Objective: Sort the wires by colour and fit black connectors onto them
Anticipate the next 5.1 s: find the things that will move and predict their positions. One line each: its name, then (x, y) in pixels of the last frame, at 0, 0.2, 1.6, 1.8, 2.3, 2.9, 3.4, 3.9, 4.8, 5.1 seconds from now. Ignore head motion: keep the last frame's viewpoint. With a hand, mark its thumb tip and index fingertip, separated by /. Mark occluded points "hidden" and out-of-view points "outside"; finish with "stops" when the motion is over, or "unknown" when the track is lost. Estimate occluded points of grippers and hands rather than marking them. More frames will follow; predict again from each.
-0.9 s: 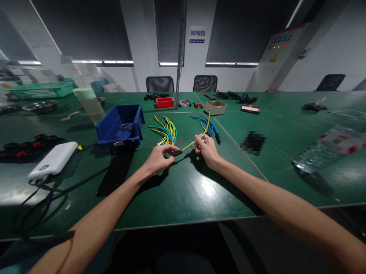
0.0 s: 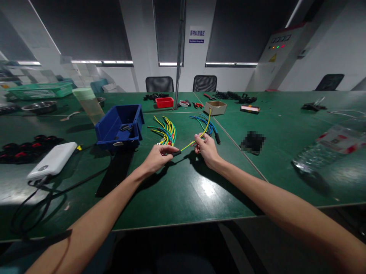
left hand: (174, 158)/(180, 152) (173, 158)/(180, 152) (179, 157)/(178, 153) (179, 156)/(178, 153) (178, 157)/(178, 154) (178, 155)/(180, 155) (180, 157)/(178, 161) stops
right hand: (195, 135)/(198, 138) (194, 135)/(198, 138) (180, 151)/(185, 148) (180, 151)/(185, 146) (181, 152)/(185, 147) (182, 152)/(187, 144) (181, 153)/(186, 145) (180, 150)/(184, 147) (180, 150)/(180, 143) (180, 149)/(181, 144)

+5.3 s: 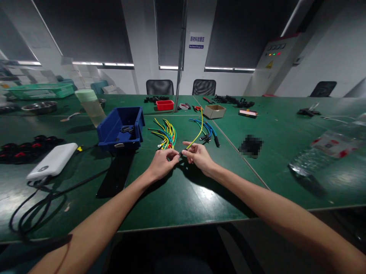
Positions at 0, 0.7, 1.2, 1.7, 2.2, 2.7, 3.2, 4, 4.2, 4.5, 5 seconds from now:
left hand: (180, 157)/(181, 159) (180, 157)/(181, 159) (179, 158)/(179, 162) (159, 147)/(161, 142) (145, 144)/(151, 139) (146, 145)/(152, 141) (154, 145)/(157, 144) stops
right hand: (181, 151)/(181, 145) (182, 151)/(184, 141) (182, 152)/(189, 136) (182, 152)/(189, 136) (184, 151)/(190, 136) (184, 151)/(190, 135) (184, 151)/(189, 136) stops

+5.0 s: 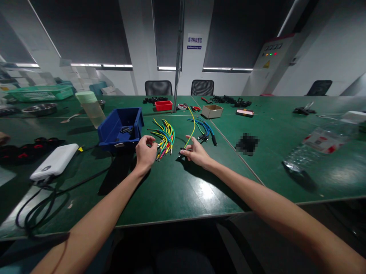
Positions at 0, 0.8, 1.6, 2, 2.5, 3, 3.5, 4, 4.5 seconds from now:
yellow-green wire: (194, 127) (194, 128) (193, 128) (197, 129) (206, 130) (212, 126) (212, 127) (212, 126) (208, 125)
black connector sleeve: (181, 154) (183, 152) (186, 151) (192, 151) (204, 147) (213, 140) (213, 139) (213, 138) (211, 137)
left hand: (154, 144)/(155, 142) (156, 144)/(156, 142) (163, 147)/(162, 143) (163, 147)/(161, 146) (163, 148)/(161, 147) (162, 149)/(158, 147) stops
right hand: (181, 152)/(185, 137) (181, 151)/(184, 137) (184, 149)/(185, 138) (188, 153)/(191, 141) (200, 149)/(200, 142) (211, 141)/(211, 136) (211, 140)/(212, 134) (211, 138)/(212, 133) (209, 137)/(210, 131)

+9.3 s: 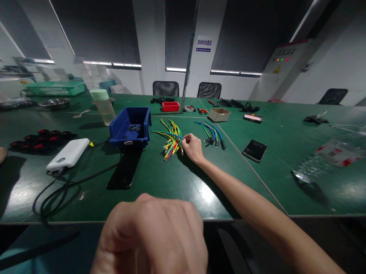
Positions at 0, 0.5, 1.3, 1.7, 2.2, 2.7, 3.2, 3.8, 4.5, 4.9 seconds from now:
blue wire: (176, 137) (175, 138) (176, 140) (176, 140) (175, 140) (175, 140) (175, 140) (175, 140) (175, 140) (184, 140)
right hand: (185, 140)/(183, 140) (182, 141)/(182, 140) (180, 144)/(182, 143) (177, 144)/(179, 143) (177, 144)/(180, 143) (177, 144)/(180, 145) (177, 144)/(180, 145) (177, 144)/(180, 144) (177, 143)/(180, 145) (185, 138)/(184, 141)

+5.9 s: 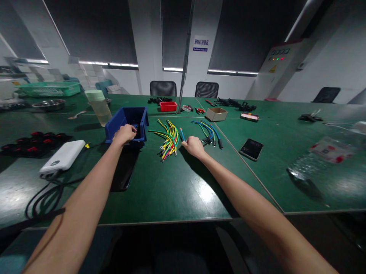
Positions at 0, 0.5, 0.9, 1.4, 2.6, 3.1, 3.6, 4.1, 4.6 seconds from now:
blue wire: (182, 136) (184, 135) (184, 136) (184, 137) (188, 132) stops
black connector sleeve: hidden hidden hidden hidden (134, 130) (134, 128) (133, 126) (161, 142) (168, 152)
left hand: (137, 135)/(137, 132) (136, 135)/(136, 132) (137, 135)/(136, 133) (137, 135)/(136, 133) (137, 132)/(135, 130) (136, 128)/(133, 128) (135, 124)/(131, 124) (165, 142)/(165, 141) (171, 152)/(170, 151)
right hand: (184, 143)/(187, 147) (187, 141)/(187, 141) (187, 142)/(187, 142) (185, 143)/(187, 143) (182, 137)/(186, 142) stops

